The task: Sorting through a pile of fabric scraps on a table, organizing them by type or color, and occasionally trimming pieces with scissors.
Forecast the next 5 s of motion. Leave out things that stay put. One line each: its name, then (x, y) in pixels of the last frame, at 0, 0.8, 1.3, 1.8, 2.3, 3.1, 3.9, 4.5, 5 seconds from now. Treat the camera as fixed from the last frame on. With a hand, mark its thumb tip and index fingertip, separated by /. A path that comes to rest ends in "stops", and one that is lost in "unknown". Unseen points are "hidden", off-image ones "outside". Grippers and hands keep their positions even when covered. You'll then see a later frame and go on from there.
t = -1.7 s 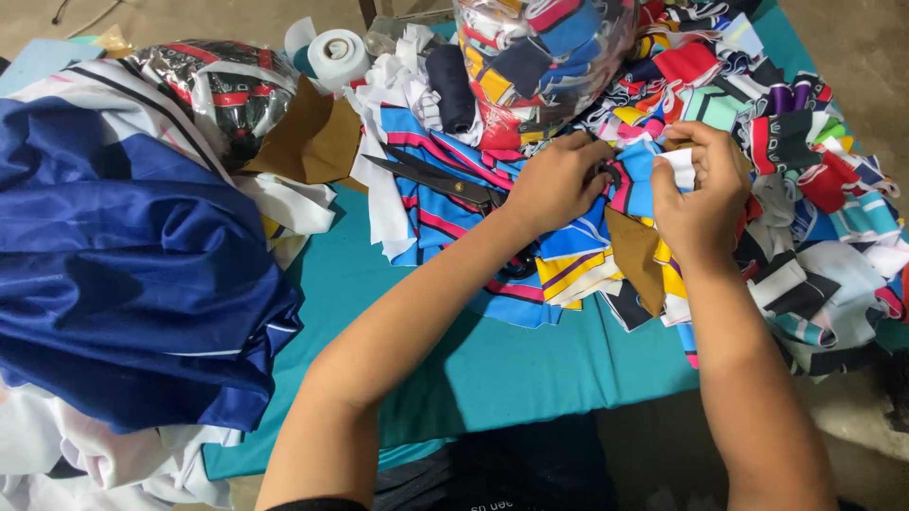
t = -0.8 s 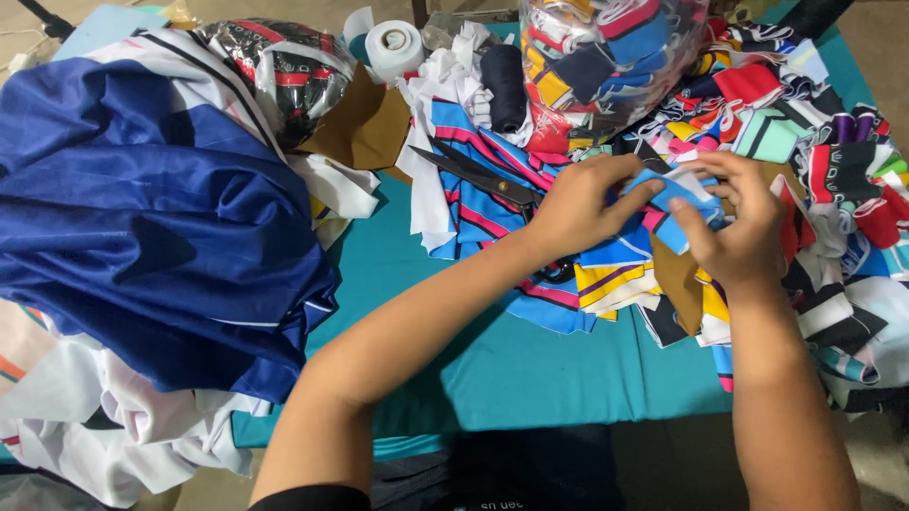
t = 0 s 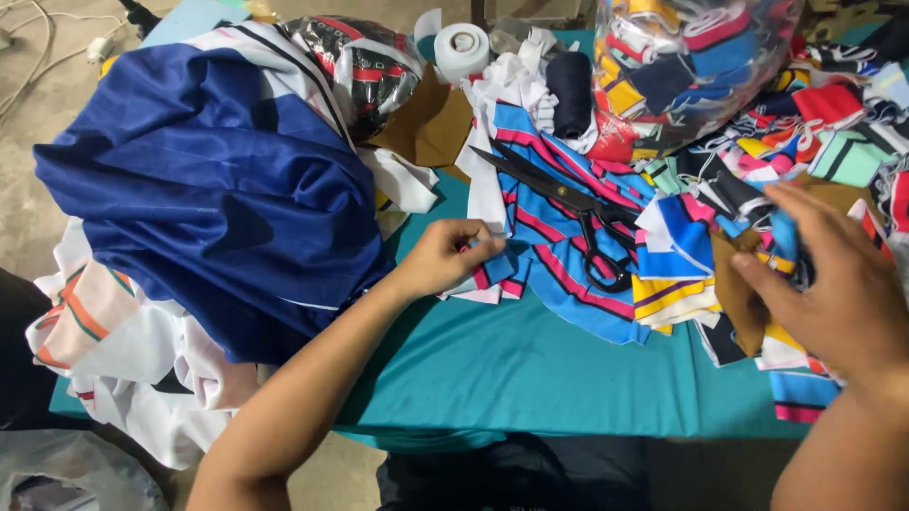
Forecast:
light blue fabric strip with pink and black stripes: (490, 270) (510, 266) (514, 267) (561, 266) (547, 281) (472, 211) (515, 240) (543, 248) (510, 240)
left hand: (505, 245)/(486, 263) (511, 212)/(517, 224) (511, 207)/(498, 233) (551, 277)/(557, 276) (525, 233)/(511, 249) (440, 201)/(450, 158) (484, 213)/(505, 177) (473, 219)/(461, 159) (463, 196)/(472, 182)
right hand: (734, 261)/(758, 193) (532, 236)/(559, 253) (533, 244)/(523, 231) (591, 203)/(581, 215) (618, 272)/(599, 218) (508, 260)/(503, 227) (522, 279)/(511, 275) (560, 256)/(539, 261) (540, 287)/(526, 303)

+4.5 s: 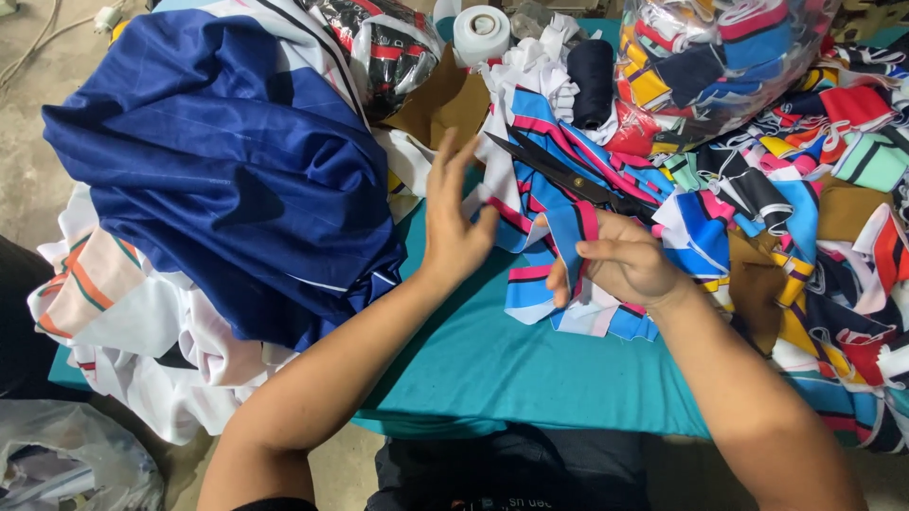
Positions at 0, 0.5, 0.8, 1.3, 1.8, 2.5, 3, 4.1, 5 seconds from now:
light blue fabric strip with pink and black stripes: (562, 241) (528, 231) (560, 258) (553, 248) (514, 220) (544, 250) (552, 257) (550, 264) (570, 273)
left hand: (490, 209)/(482, 146) (482, 185)/(492, 171) (530, 236)/(547, 193) (508, 215)/(519, 184) (455, 169)/(472, 162) (498, 205)/(518, 193) (517, 214)/(528, 206) (508, 239)/(542, 217) (541, 247)/(570, 232)
right hand: (582, 250)/(559, 254) (559, 281)/(543, 296) (562, 269)/(550, 278) (560, 266)/(538, 260) (547, 265)/(527, 263) (612, 252)/(606, 210) (360, 393)/(329, 372) (649, 250)/(626, 226) (605, 250)/(609, 216)

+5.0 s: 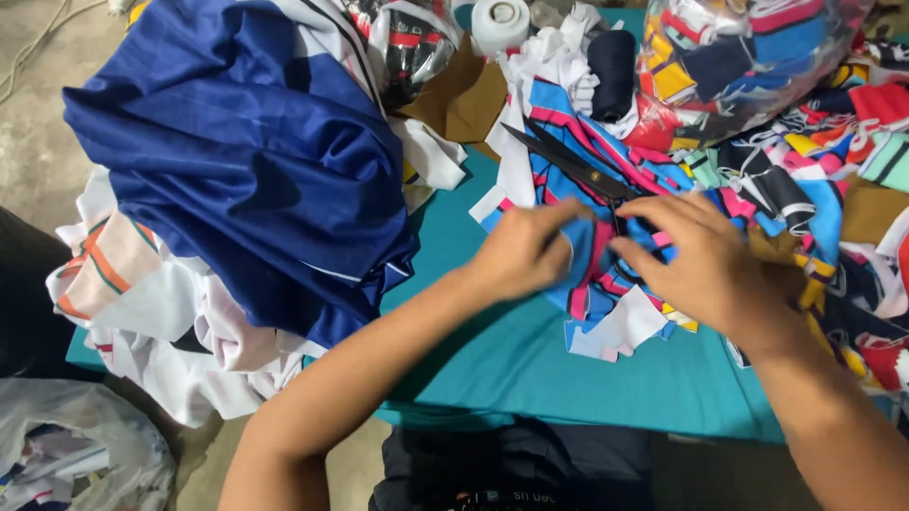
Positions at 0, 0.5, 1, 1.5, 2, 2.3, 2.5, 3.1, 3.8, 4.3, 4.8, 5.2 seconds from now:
light blue fabric strip with pink and black stripes: (585, 270) (602, 267) (507, 254) (545, 298) (545, 298) (536, 291) (534, 295) (566, 273) (638, 231) (569, 237) (583, 237) (532, 207)
left hand: (558, 242)/(589, 228) (600, 261)/(617, 247) (576, 115)/(575, 101) (556, 254)/(542, 231) (555, 237)/(544, 217) (521, 241)/(493, 213) (505, 256)/(498, 241) (564, 192)/(564, 194) (590, 271)/(574, 284) (535, 198)/(541, 181) (544, 185)/(540, 219) (492, 151)/(506, 190)
right hand: (624, 248)/(629, 212) (586, 273)/(601, 212) (565, 303)/(564, 310) (689, 306)/(687, 267) (638, 207)/(597, 168) (581, 215)/(560, 178) (572, 203)/(576, 213) (537, 253)/(552, 259) (657, 164)/(631, 154) (569, 238)/(553, 280) (568, 230)/(555, 240) (540, 238)/(533, 260)

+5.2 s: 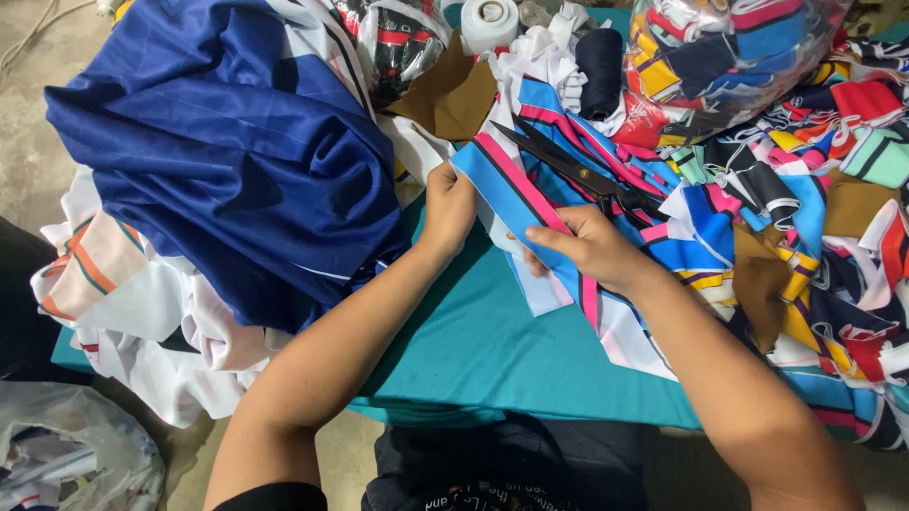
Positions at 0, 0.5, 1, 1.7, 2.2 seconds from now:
light blue fabric strip with pink and black stripes: (518, 199) (528, 192) (515, 199) (513, 191) (572, 263)
left hand: (479, 143)/(493, 182) (481, 148)/(490, 187) (473, 146)/(489, 202) (435, 143)/(462, 154) (554, 251)/(566, 231)
right hand: (526, 229)/(519, 250) (541, 219)/(537, 239) (520, 234)/(516, 226) (553, 221)/(543, 233) (587, 241)/(583, 219)

